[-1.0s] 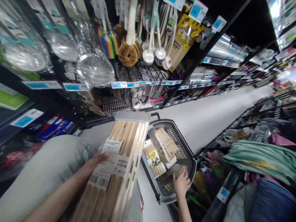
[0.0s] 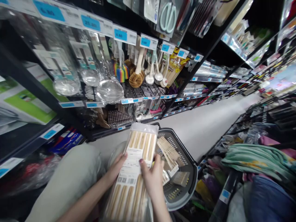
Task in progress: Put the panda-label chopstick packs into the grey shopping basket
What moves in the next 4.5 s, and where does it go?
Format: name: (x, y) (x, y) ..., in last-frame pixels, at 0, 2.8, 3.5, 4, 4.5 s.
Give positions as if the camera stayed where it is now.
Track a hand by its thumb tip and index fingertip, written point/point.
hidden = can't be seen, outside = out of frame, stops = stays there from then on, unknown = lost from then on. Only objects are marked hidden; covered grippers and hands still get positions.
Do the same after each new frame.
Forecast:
panda-label bamboo chopstick pack: hidden hidden hidden (172, 169) (190, 181)
left hand: (130, 152)/(134, 153) (135, 154)/(130, 150) (135, 157)/(136, 146) (134, 153)/(133, 147) (135, 153)/(133, 146)
right hand: (143, 159)/(149, 160) (174, 187)/(172, 189) (141, 165)/(150, 163) (179, 161)/(181, 162) (182, 185)/(183, 189)

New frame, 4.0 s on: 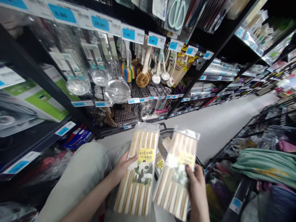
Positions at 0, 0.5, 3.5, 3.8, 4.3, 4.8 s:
stack of panda-label chopstick packs: (139, 170) (137, 171) (139, 170) (142, 167) (140, 166) (141, 160)
panda-label bamboo chopstick pack: (178, 173) (197, 186) hidden hidden hidden hidden
right hand: (187, 165)/(188, 166) (188, 189)/(189, 193) (180, 188)/(178, 191) (174, 158)/(171, 158) (161, 149)/(157, 147) (168, 158)/(170, 153)

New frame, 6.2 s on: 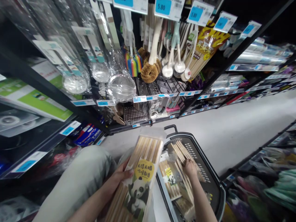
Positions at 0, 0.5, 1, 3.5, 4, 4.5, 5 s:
stack of panda-label chopstick packs: (138, 180) (141, 183) (148, 192) hidden hidden hidden hidden
panda-label bamboo chopstick pack: (185, 177) (187, 184) (156, 195) hidden hidden hidden hidden
left hand: (135, 169)/(140, 153) (138, 171)/(141, 155) (146, 186)/(145, 164) outside/(182, 205) (121, 151)/(121, 142) (100, 145)/(95, 142) (101, 144)/(94, 142)
right hand: (186, 166)/(187, 162) (197, 179)/(195, 178) (162, 192)/(166, 176) unknown

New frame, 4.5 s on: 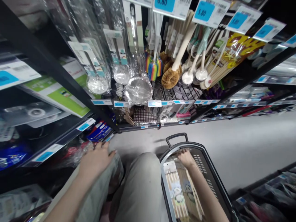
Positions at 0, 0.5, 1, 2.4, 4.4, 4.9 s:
bundle of yellow panda-label chopstick packs: hidden hidden hidden hidden (194, 179) (195, 194)
left hand: (113, 147)/(107, 143) (113, 147)/(107, 142) (114, 147)/(107, 142) (116, 148)/(106, 143) (114, 147)/(107, 141) (128, 148)/(127, 141)
right hand: (180, 156)/(177, 155) (176, 158)/(179, 150) (171, 154)/(185, 150) (172, 154)/(183, 150) (192, 166)/(198, 165) unknown

